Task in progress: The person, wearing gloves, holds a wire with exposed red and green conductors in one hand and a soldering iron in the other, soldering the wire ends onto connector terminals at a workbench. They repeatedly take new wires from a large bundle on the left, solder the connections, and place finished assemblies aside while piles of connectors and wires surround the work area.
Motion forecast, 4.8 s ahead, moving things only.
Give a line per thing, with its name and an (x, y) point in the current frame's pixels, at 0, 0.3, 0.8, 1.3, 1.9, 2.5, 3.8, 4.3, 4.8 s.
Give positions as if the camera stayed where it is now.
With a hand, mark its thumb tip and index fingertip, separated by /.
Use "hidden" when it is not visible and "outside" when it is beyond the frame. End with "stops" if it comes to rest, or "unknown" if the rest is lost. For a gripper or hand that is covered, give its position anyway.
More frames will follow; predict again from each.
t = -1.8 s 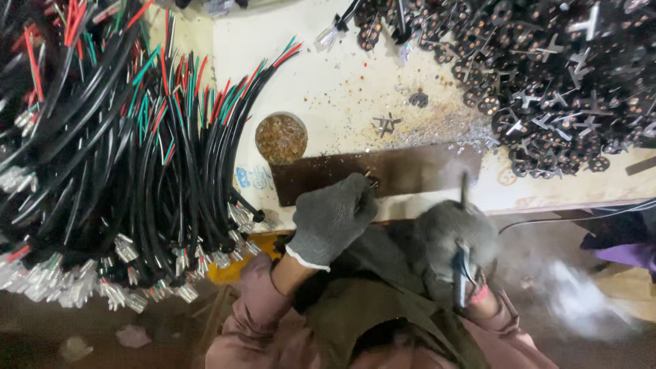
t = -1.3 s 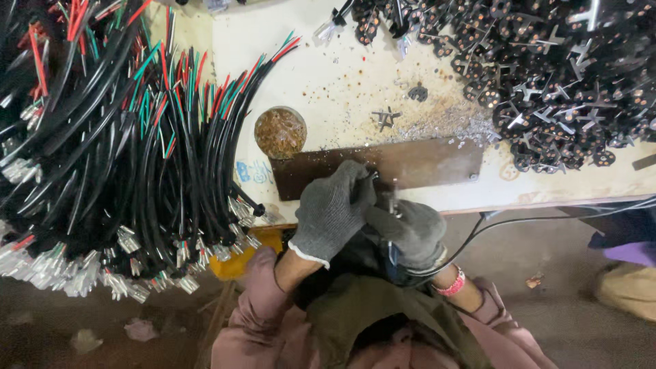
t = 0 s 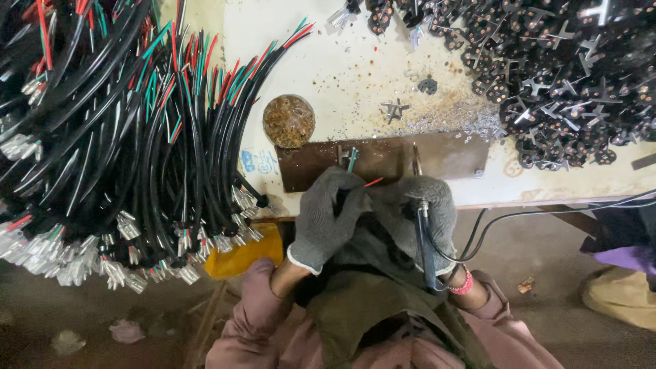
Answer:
soldering iron with blue handle: (423, 220) (425, 215) (432, 208) (430, 203) (438, 208) (414, 205) (418, 200) (418, 200) (430, 228)
black cable with round connector attached: (351, 179) (362, 173) (366, 176) (366, 176) (241, 168) (364, 184) (375, 168) stops
left hand: (360, 191)/(356, 186) (367, 196)/(363, 187) (375, 195)/(371, 187) (371, 193)/(370, 189) (261, 157)/(253, 156) (367, 207)/(364, 199) (372, 177)/(370, 166) (372, 179)/(372, 165) (373, 184)/(372, 162)
right hand: (384, 203)/(411, 185) (385, 191)/(409, 166) (392, 188)/(419, 166) (390, 185)/(419, 165) (401, 187)/(430, 168) (387, 191)/(392, 173) (383, 186)/(399, 163) (382, 181)/(395, 161) (409, 215)/(410, 202)

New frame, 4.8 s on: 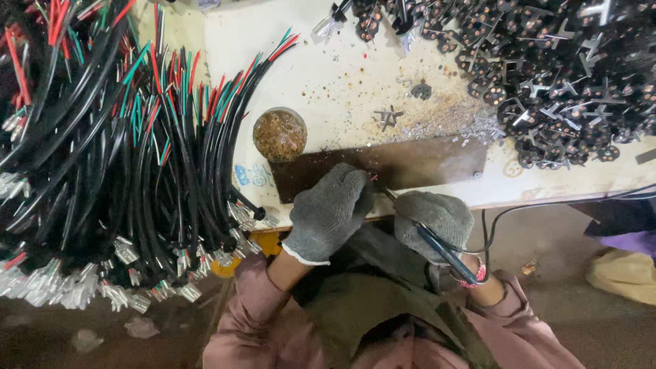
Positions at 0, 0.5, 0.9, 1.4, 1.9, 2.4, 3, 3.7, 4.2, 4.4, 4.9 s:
soldering iron with blue handle: (428, 236) (418, 239) (424, 239) (418, 240) (422, 240) (527, 269) (473, 195) (433, 214) (434, 213) (427, 221) (443, 214)
black cable with round connector attached: (370, 181) (371, 183) (374, 181) (374, 182) (370, 180) (338, 198) (343, 183) (341, 184) (372, 181) (340, 199) (316, 122)
left hand: (369, 197)/(367, 176) (369, 187)/(365, 181) (367, 197)/(367, 181) (370, 192)/(366, 178) (367, 191)/(365, 179) (345, 193)/(347, 184) (341, 193)/(339, 186) (340, 191)/(337, 187) (368, 203)/(369, 188) (341, 218)/(334, 194) (250, 202)/(219, 168)
right hand: (407, 222)/(407, 210) (402, 228)/(398, 214) (406, 227)/(401, 211) (396, 226)/(397, 214) (404, 226)/(398, 213) (460, 224)/(477, 205) (437, 152)/(467, 137) (420, 194)/(413, 168) (418, 184)/(426, 175) (395, 191)/(413, 178) (410, 191)/(432, 178)

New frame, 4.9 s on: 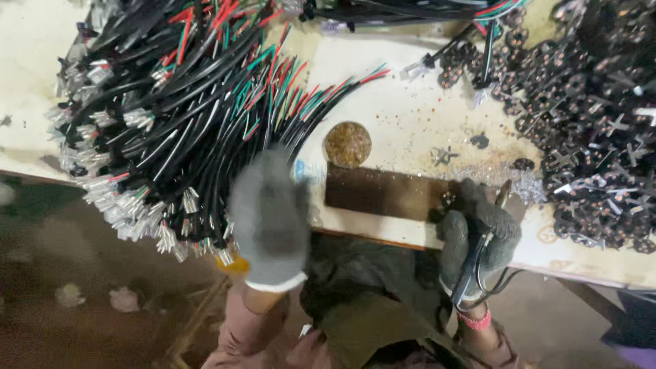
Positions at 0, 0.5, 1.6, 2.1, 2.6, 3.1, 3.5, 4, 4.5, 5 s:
soldering iron with blue handle: (482, 246) (494, 263) (470, 264) (466, 266) (466, 263) (469, 273) (468, 267) (465, 263) (477, 257) (462, 240)
black cable with round connector attached: (381, 142) (384, 50) stops
black cable with red and green wires: hidden (401, 252) (396, 229) (394, 226) (392, 224) (406, 230) (398, 244) (395, 239) (342, 211) (363, 210)
round black connector with metal tab: (449, 199) (449, 199) (449, 199) (449, 199) (449, 199) (449, 199) (449, 199) (449, 199) (447, 201) (432, 200)
left hand: (323, 184)/(313, 148) (387, 265)/(397, 251) (396, 240)/(404, 225) (397, 233)/(399, 225) (398, 232)/(399, 222) (401, 244)/(407, 227) (401, 251)/(404, 237) (403, 249)/(405, 238) (361, 205)/(356, 198) (376, 210)/(374, 200)
right hand: (454, 220)/(479, 211) (448, 229)/(442, 228) (418, 246)/(426, 236) (420, 241)/(433, 231) (417, 238)/(441, 227) (416, 245)/(426, 229) (421, 260)/(432, 239) (421, 245)/(447, 226) (440, 220)/(463, 215) (422, 212)/(442, 202)

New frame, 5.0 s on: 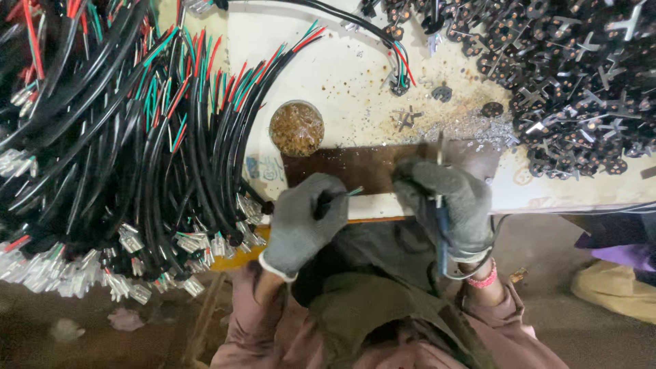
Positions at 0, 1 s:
soldering iron with blue handle: (441, 210) (436, 238)
black cable with red and green wires: (330, 202) (366, 191)
round black connector with metal tab: (403, 170) (382, 176)
left hand: (344, 198)/(339, 189) (375, 187)/(369, 178)
right hand: (394, 187)/(413, 174) (411, 216)/(412, 206)

